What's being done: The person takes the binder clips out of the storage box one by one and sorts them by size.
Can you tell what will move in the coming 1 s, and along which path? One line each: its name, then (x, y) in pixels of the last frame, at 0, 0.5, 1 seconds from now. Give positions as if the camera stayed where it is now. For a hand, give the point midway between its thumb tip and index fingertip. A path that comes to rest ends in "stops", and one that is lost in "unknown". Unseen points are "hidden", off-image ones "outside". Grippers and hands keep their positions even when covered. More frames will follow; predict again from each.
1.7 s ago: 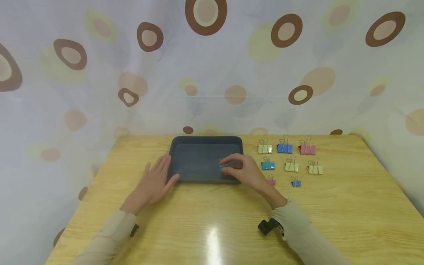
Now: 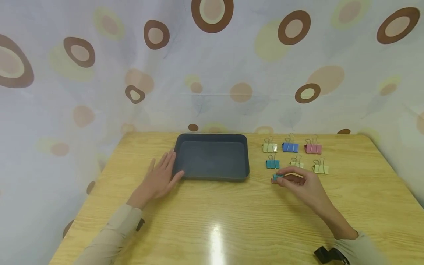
small teal binder clip: (277, 177) (307, 179) (320, 183)
right hand: (280, 175) (308, 176) (322, 180)

